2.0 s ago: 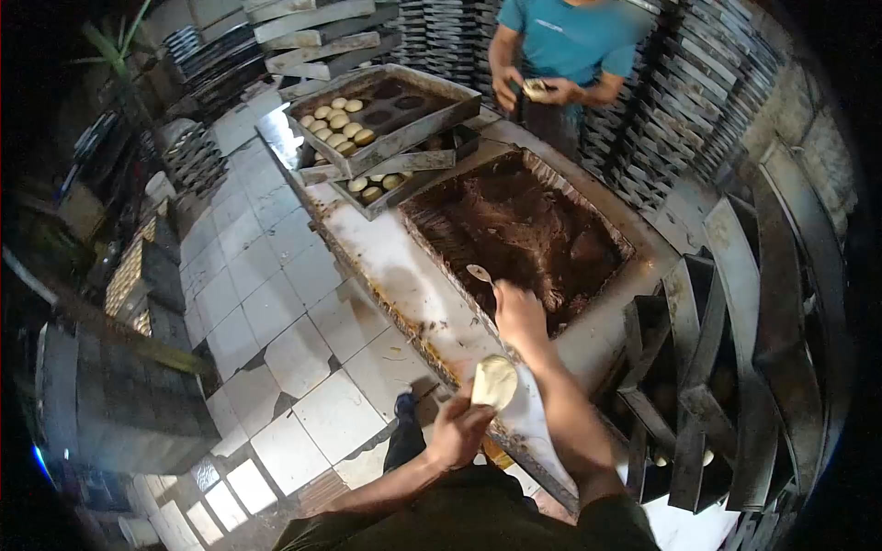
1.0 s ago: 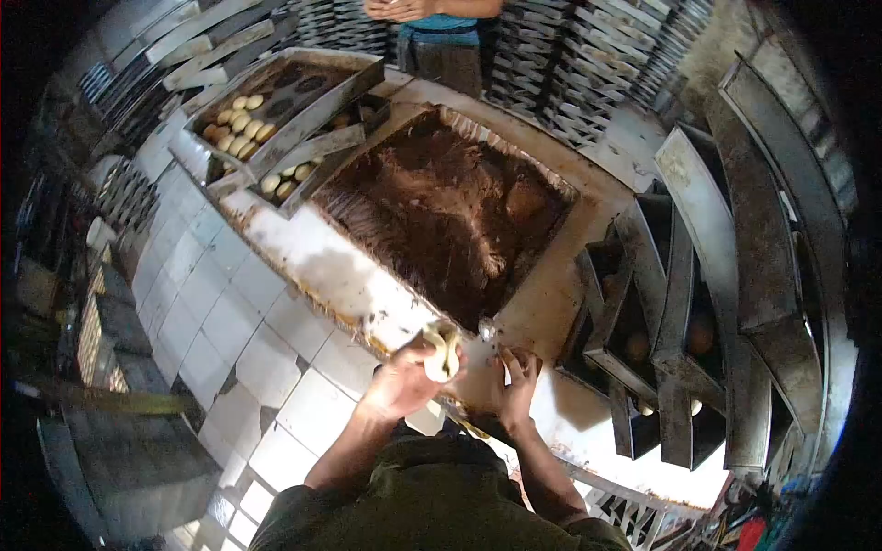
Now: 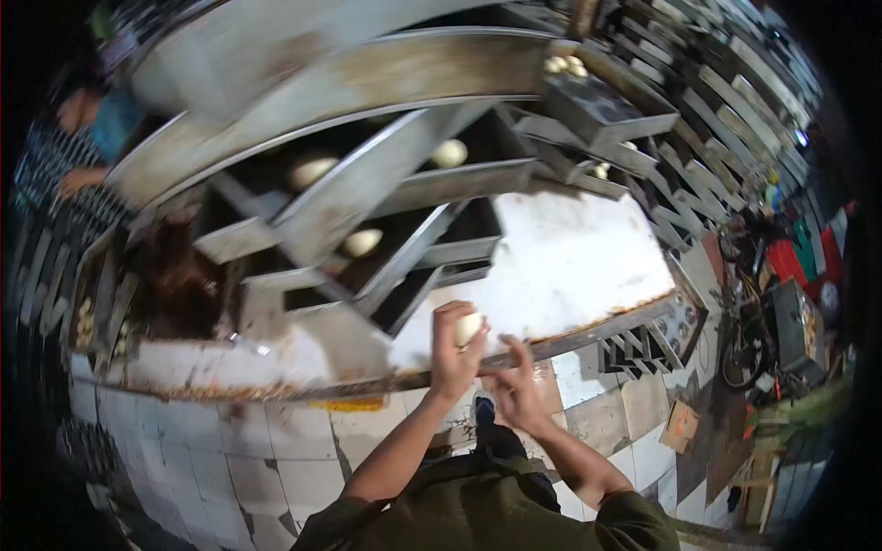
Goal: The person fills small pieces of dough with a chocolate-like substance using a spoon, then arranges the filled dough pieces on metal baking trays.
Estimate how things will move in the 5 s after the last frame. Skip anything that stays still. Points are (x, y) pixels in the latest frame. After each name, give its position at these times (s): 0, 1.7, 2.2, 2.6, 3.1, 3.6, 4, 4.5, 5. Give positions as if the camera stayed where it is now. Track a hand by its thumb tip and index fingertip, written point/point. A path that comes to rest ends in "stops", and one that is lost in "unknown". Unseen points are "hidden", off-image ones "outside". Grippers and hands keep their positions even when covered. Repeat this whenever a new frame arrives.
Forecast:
metal spoon: (248, 343) (248, 343) (248, 343) (248, 343) (248, 343) (209, 353) (210, 336) (213, 316) (204, 339)
metal baking tray: (303, 48) hidden (251, 39) stops
pale dough piece: (467, 328) (214, 46) stops
pale dough piece: hidden (576, 51) (594, 48) (662, 33) (383, 508) (234, 394) (166, 380) (135, 343) (227, 415)

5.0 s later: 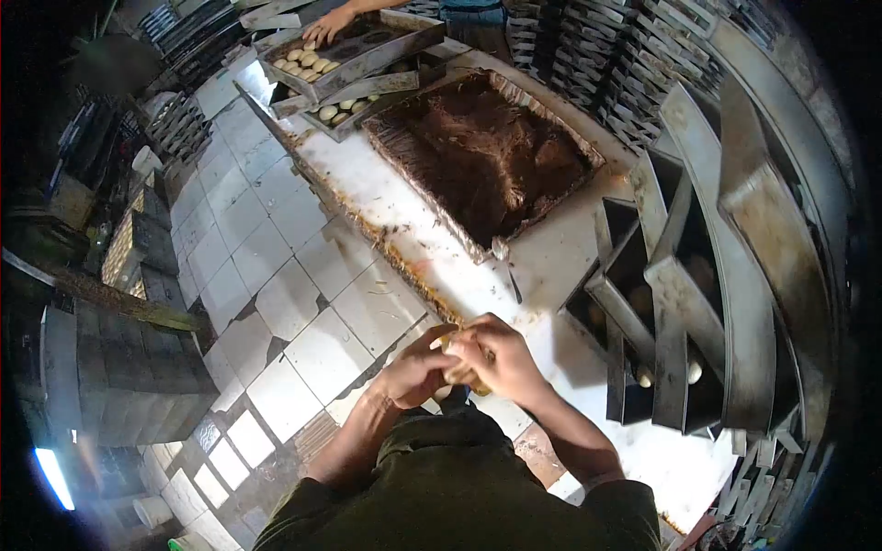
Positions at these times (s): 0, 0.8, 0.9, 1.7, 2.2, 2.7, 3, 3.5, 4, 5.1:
metal baking tray: (786, 152) (786, 152) (786, 152) (785, 253) (748, 237) (804, 236) stops
pale dough piece: (459, 358) (681, 475) (685, 472) (705, 501) (832, 232) stops
pale dough piece: (805, 339) (805, 339) (805, 339) hidden hidden hidden (795, 326) (465, 470) (447, 338) (389, 201)
left hand: (458, 355)/(465, 329) (686, 482)/(690, 471) (680, 482)/(690, 471) (730, 437)/(749, 405) (661, 395)/(674, 381) unknown
right hand: (459, 349)/(452, 345) (647, 520)/(661, 507) (671, 507)/(678, 498) (714, 507)/(713, 494) unknown

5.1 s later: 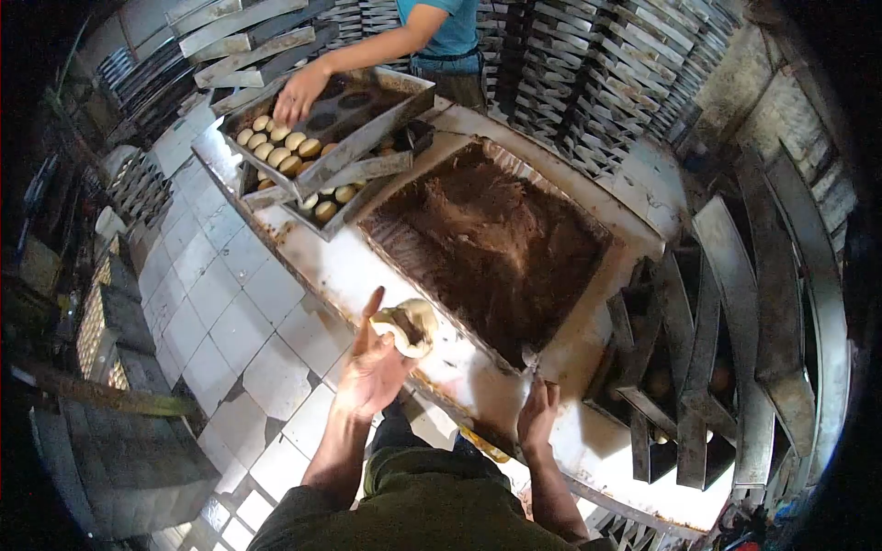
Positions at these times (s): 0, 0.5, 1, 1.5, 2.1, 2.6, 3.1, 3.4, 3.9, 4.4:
metal spoon: (533, 366) (531, 384) (531, 384) (531, 384) (531, 384) (531, 384) hidden hidden hidden (536, 401)
metal baking tray: (813, 275) (813, 275) (813, 275) (813, 275) (794, 335) (787, 324) (793, 290) stops
pale dough piece: (405, 328) (490, 465) (602, 499) (659, 487) (727, 522) (826, 293) (826, 293) (826, 293) hidden hidden
pale dough piece: hidden hidden hidden (797, 350) (797, 350) (797, 350) (797, 350) (792, 346) (737, 520) (527, 547)
left hand: (393, 340)/(388, 292) (503, 478)/(503, 452) (630, 519)/(631, 509) (689, 508)/(702, 491) (755, 497)/(758, 476) (751, 485)/(752, 480) (754, 499)/(753, 467) (725, 508)/(726, 482) outside/(711, 523) (527, 550)/(517, 530)
right hand: (534, 391)/(535, 374) (518, 505)/(524, 498) (620, 540)/(629, 532) (688, 486)/(688, 481) (741, 526)/(738, 517) (847, 246)/(844, 247) (797, 343)/(797, 339) (790, 342)/(790, 335) (719, 531)/(733, 521) (530, 435)/(541, 423)

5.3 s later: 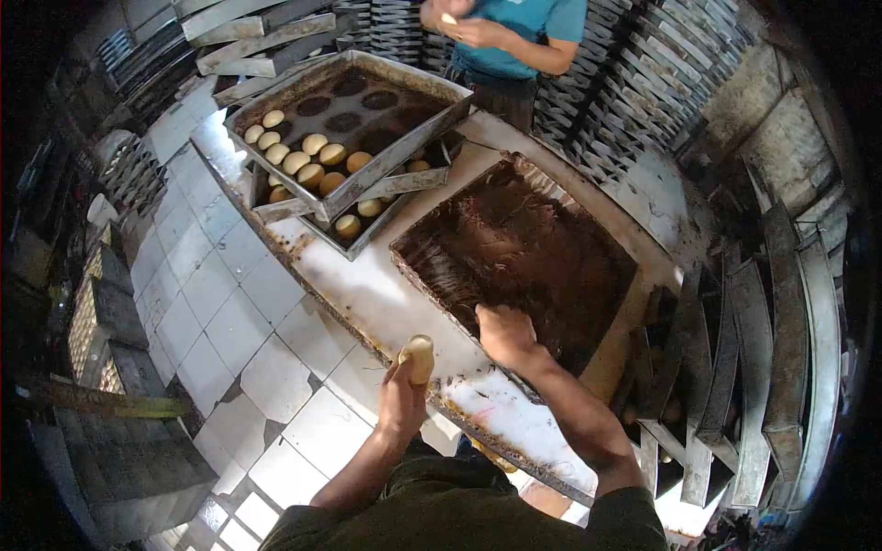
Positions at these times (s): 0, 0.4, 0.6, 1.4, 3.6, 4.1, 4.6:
metal spoon: (535, 397) (514, 376) (572, 398) (620, 493) hidden hidden hidden
metal baking tray: (820, 331) (820, 331) (820, 331) (820, 331) (796, 366) (810, 340) (810, 340)
pale dough piece: (418, 358) (497, 372) (510, 430) (605, 550) (818, 308) stops
pale dough piece: (782, 356) (782, 356) (782, 356) (782, 356) (782, 356) (773, 345) (734, 538)
left hand: (407, 357)/(420, 345) (465, 369)/(491, 356) (494, 450)/(500, 410) (594, 545)/(604, 535) (753, 518)/(760, 497) (721, 528)/(719, 506) outside
right hand: (483, 320)/(485, 320) (522, 390)/(523, 388) (575, 410)/(574, 403) outside/(612, 549) unknown

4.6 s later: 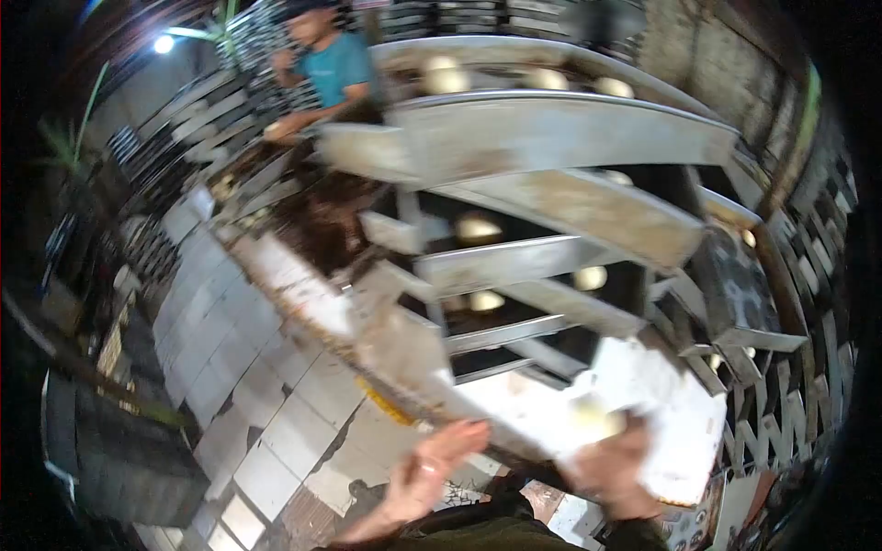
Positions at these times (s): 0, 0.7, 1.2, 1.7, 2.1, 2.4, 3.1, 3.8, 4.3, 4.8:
metal spoon: hidden (355, 286) (336, 276) (316, 266) (354, 292) (354, 292) hidden hidden hidden hidden
metal baking tray: (551, 117) (551, 117) (551, 117) (551, 117) (551, 117) (551, 117) (551, 117) (533, 141) (534, 151) (548, 135)
pale dough piece: (595, 420) (320, 354) (280, 291) (293, 261) (311, 330) (305, 367) (610, 438) (610, 441) outside (508, 61)
left hand: (412, 447)/(441, 415) (305, 343)/(304, 333) (257, 266)/(270, 267) (259, 236)/(276, 236) (286, 309)/(302, 301) (286, 353)/(300, 344) (609, 444)/(621, 429) (407, 295)/(397, 251) (448, 257)/(439, 255) (439, 281)/(455, 238)
right hand: (563, 442)/(573, 415) (342, 303)/(350, 296) (306, 250)/(309, 251) (321, 273)/(319, 269) (300, 290)/(296, 302) (289, 372)/(291, 359) (620, 462)/(622, 456) (601, 439)/(606, 434) (503, 6)/(509, 2) (789, 82)/(795, 99)

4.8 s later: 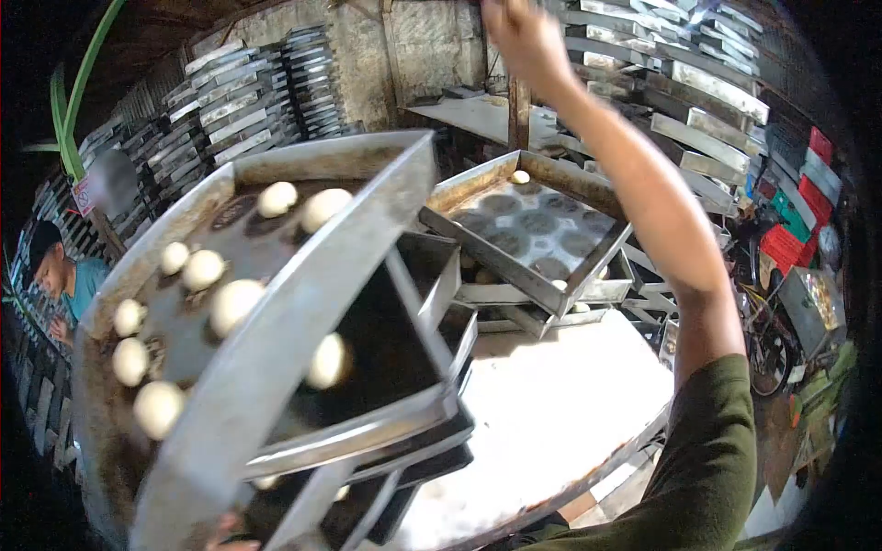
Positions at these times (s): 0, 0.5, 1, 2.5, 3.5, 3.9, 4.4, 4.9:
metal spoon: hidden hidden hidden (204, 523) (265, 523) (265, 523) hidden hidden
metal baking tray: (248, 317) (209, 296) stops
pale dough piece: (520, 176) (518, 183) (575, 334) (187, 544) outside outside (529, 458) (434, 409)
left hand: outside/(250, 542) outside outside (177, 545)/(185, 538) outside outside (534, 474)/(523, 451) outside
right hand: (476, 12)/(493, 24) (508, 180)/(507, 168) (570, 357)/(575, 308) (183, 522)/(187, 520) outside outside (533, 439)/(530, 439) (540, 449)/(540, 444)

